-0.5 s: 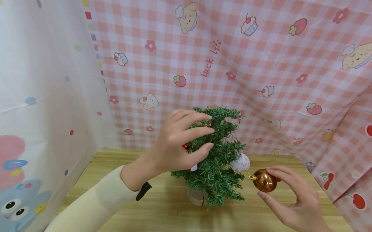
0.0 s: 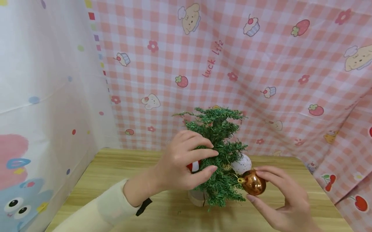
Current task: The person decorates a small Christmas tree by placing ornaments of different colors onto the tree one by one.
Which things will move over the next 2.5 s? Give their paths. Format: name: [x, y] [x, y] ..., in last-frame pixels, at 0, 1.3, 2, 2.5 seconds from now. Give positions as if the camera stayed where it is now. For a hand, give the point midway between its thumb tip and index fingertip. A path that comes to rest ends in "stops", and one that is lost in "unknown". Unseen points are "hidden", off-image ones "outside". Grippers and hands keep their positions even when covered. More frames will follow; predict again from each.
shiny copper-gold ball ornament: [253, 182] [235, 180] [232, 176] [232, 179]
left hand: [215, 159] [205, 171] [203, 165] [204, 166]
right hand: [249, 181] [231, 177] [228, 175] [226, 177]

